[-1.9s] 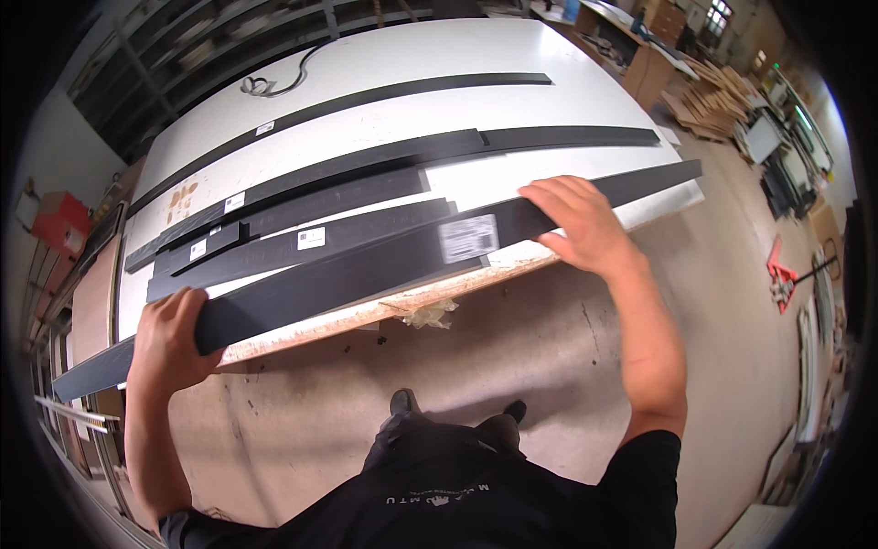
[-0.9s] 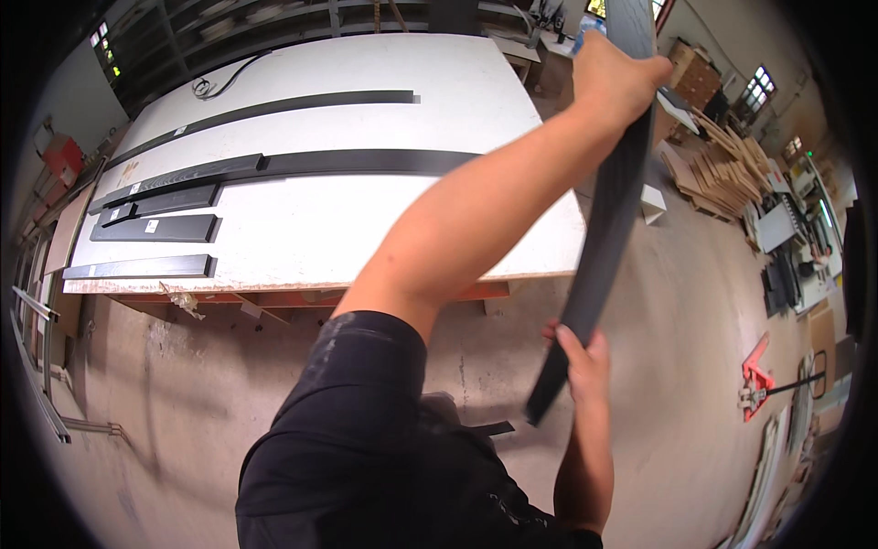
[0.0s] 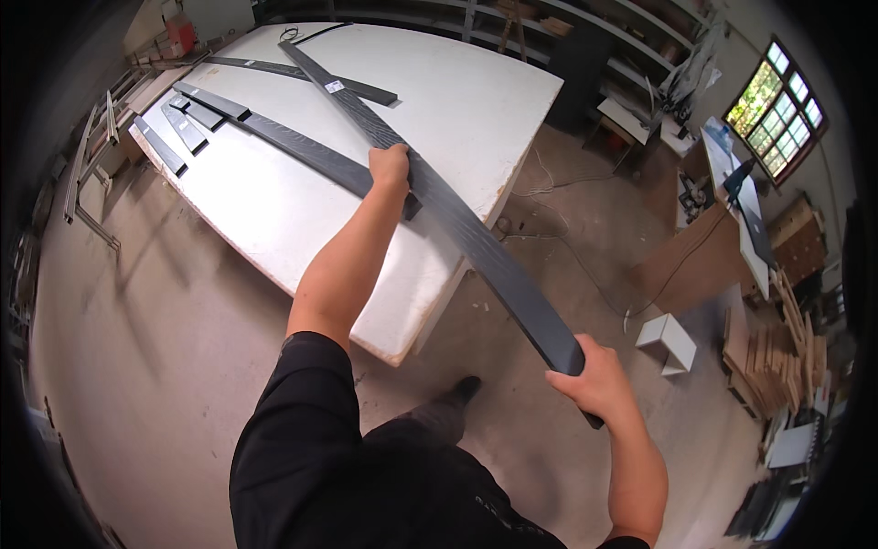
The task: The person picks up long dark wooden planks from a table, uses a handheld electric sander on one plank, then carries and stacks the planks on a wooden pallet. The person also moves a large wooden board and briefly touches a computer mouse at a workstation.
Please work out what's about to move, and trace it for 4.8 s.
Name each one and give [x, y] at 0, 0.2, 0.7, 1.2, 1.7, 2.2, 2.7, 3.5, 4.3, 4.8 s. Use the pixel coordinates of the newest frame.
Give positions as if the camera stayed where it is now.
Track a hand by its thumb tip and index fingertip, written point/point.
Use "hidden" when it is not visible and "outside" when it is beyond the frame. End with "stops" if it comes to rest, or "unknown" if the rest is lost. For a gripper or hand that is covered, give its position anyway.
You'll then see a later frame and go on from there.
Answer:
long dark plank with white label: [416, 172] [442, 157] [526, 116] [482, 100] [406, 111] [445, 137] [515, 128] [528, 142] [466, 106] [466, 111]
blue corded heat gun: [735, 181] [735, 181] [735, 181] [735, 181] [735, 181] [737, 202] [724, 150] [634, 107] [510, 52] [492, 53]
left hand: [405, 148]/[396, 154] [405, 133]/[396, 137] [510, 126]/[488, 124] [469, 119]/[434, 110] [428, 133]/[402, 122] [474, 165]/[451, 170] [556, 180]/[549, 194] [589, 197]/[593, 205] [570, 196]/[569, 206] [567, 190]/[570, 200]
right hand: [551, 377]/[570, 354] [555, 277]/[562, 265] [606, 220]/[609, 213] [568, 173]/[569, 167] [666, 176]/[666, 172] [737, 215]/[728, 217] [725, 169]/[718, 166] [635, 123]/[631, 128] [506, 72]/[506, 78] [492, 70]/[492, 81]

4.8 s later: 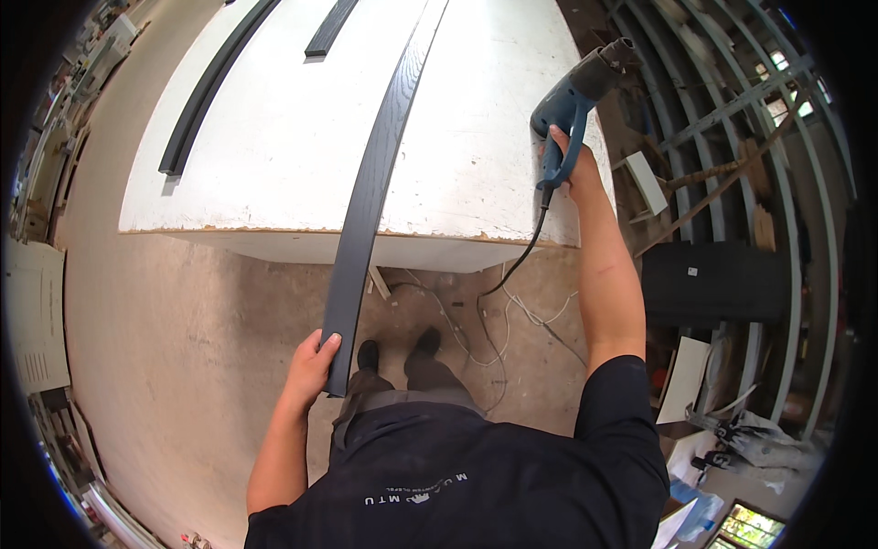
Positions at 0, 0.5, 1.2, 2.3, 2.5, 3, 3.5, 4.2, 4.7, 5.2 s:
long dark plank with white label: [387, 130] [372, 203] [360, 289] [357, 259] [361, 257] [335, 264] [317, 276] [339, 246] [328, 269] [276, 284]
thin dark edge banding strip: hidden hidden hidden hidden hidden [365, 370] [346, 378] [322, 388] [322, 334] [287, 384]
left hand: [335, 333]/[339, 344] [342, 330]/[351, 334] [349, 329]/[351, 338] [338, 353]/[329, 357] [342, 364]/[334, 365] [305, 392]/[300, 390] [288, 354]/[294, 361] [294, 377]/[291, 385] [254, 432]/[262, 441] [234, 358]/[241, 377]
right hand: [549, 128]/[545, 145] [606, 157]/[603, 153] [351, 404]/[343, 393] [388, 403]/[398, 402] [399, 396]/[409, 393] [406, 345]/[422, 345] [357, 383]/[345, 361] [324, 415]/[342, 403] [356, 310]/[359, 283] [333, 404]/[305, 373]

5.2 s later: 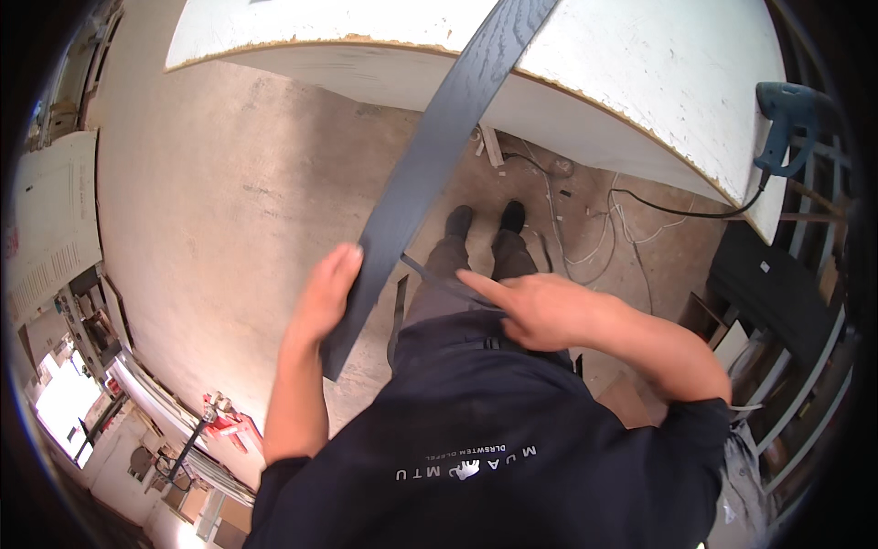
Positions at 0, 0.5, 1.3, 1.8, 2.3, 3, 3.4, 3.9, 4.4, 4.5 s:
long dark plank with white label: [442, 137] [490, 128] [482, 124] [430, 144] [442, 182] [490, 142] [471, 145] [455, 118] [456, 62] [445, 65]
thin dark edge banding strip: [439, 279] [492, 270] [618, 211] [592, 114] [489, 203] [500, 270] [631, 174] hidden hidden hidden
left hand: [360, 237]/[360, 260] [477, 140]/[439, 160] [473, 130]/[442, 138] [407, 203]/[380, 199] [463, 211]/[411, 213] [513, 155]/[461, 174] [475, 161]/[426, 179] [426, 148]/[408, 178] [399, 139]/[395, 161] [393, 140]/[388, 161]
right hand: [503, 314]/[467, 266] [415, 336]/[434, 324] [610, 263]/[634, 251] [633, 111]/[649, 107] [497, 307]/[460, 233] [436, 367]/[473, 357] [647, 262]/[660, 257] unknown

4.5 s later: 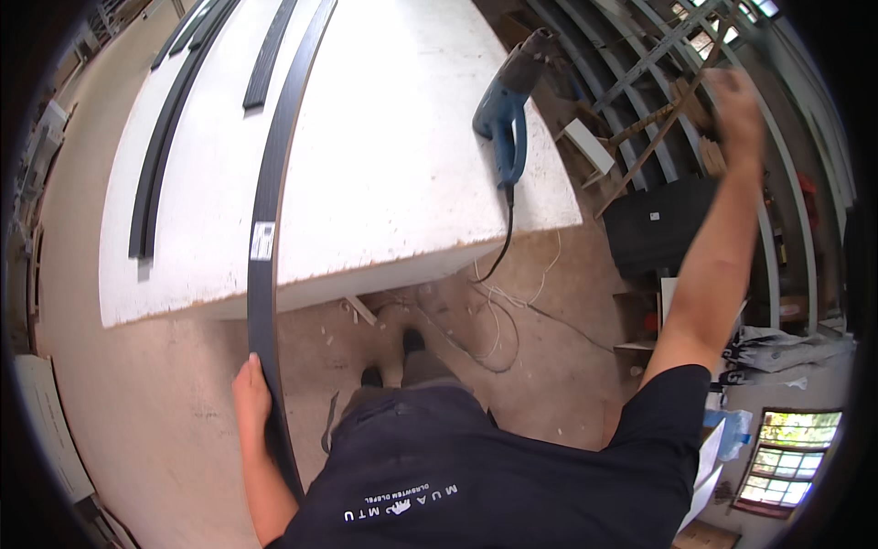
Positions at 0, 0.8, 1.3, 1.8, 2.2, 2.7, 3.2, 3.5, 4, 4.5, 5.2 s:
long dark plank with white label: [261, 288] [243, 294] [242, 273] [251, 266] [260, 276] [232, 306] [261, 343] [230, 360] [179, 481] [85, 327] [110, 88]
blue corded heat gun: [505, 104] [504, 109] [607, 293] [659, 536] [660, 533] [659, 526] [651, 530] [651, 530] hidden hidden hidden
left hand: [250, 354]/[260, 368] [240, 358]/[247, 367] [239, 336]/[249, 333] [270, 343]/[270, 337] [290, 370]/[287, 362] [232, 378]/[239, 373] [266, 411]/[280, 414] [266, 460]/[257, 452] [194, 512]/[181, 502] [79, 403]/[76, 402] [103, 317]/[107, 319]
right hand: [717, 86]/[725, 79] [495, 141]/[482, 153] [571, 311]/[569, 301] [640, 516]/[632, 507] [640, 511]/[634, 503] [642, 510]/[635, 504] [655, 527]/[662, 525] [602, 501]/[625, 494] [162, 447]/[134, 444] [88, 347]/[84, 312] [104, 107]/[117, 94]

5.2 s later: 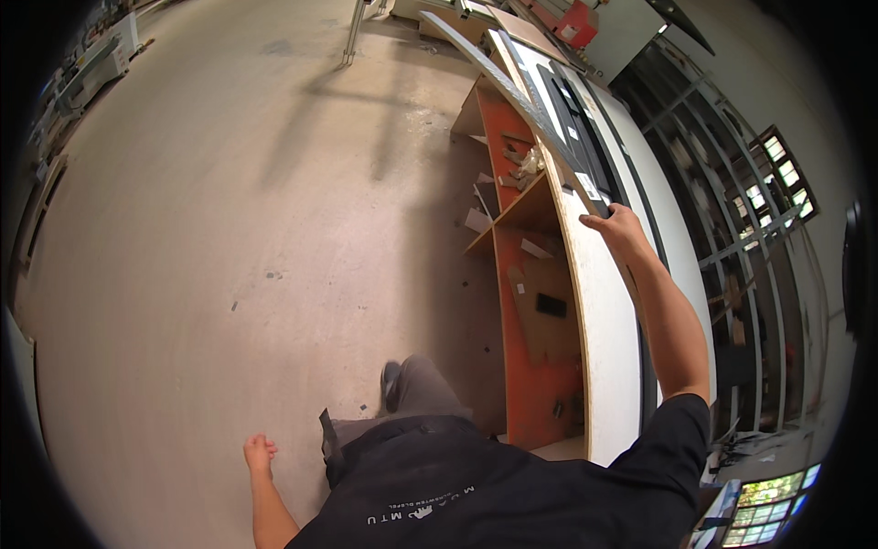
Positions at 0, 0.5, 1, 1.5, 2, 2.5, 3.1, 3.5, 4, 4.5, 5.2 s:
long dark plank with white label: [593, 199] [552, 125] [549, 128] [529, 82] [411, 10] outside [254, 4] outside outside outside outside
left hand: [260, 433]/[265, 437] [305, 322]/[307, 327] [302, 269]/[304, 275] [267, 208]/[268, 215] [250, 177]/[251, 183] [217, 82]/[219, 87] outside/[253, 3] outside outside outside outside
right hand: [581, 220]/[599, 223] [543, 129]/[560, 138] [542, 130]/[557, 127] [525, 84]/[531, 87] [401, 14]/[416, 14] [305, 3]/[308, 2] [273, 7]/[274, 1] outside outside outside outside

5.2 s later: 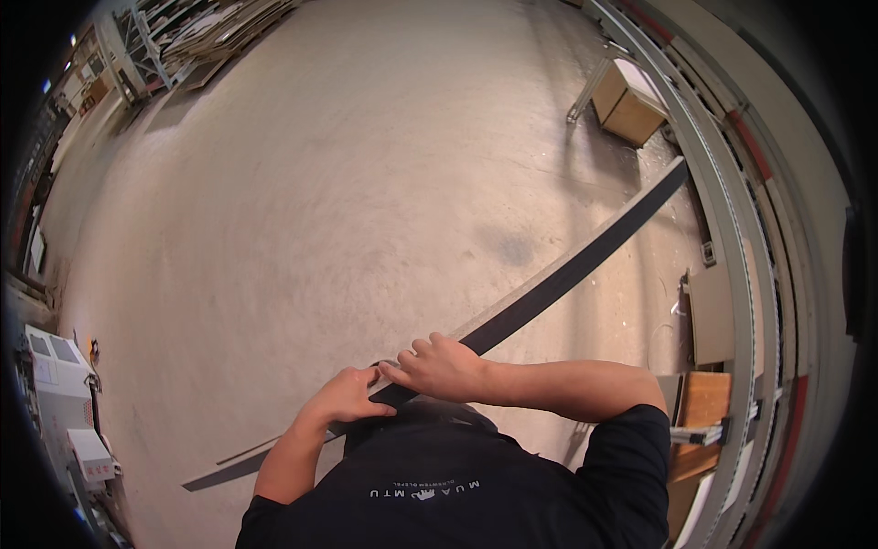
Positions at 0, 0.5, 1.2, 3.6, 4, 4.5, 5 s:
long dark plank with white label: [446, 360] [414, 172] [435, 62] outside outside outside outside
left hand: [390, 412]/[382, 383] [402, 179]/[404, 180] [370, 58]/[370, 62] outside outside outside outside
right hand: [416, 377]/[389, 362] [436, 173]/[422, 155] [463, 69]/[464, 65] outside outside outside outside

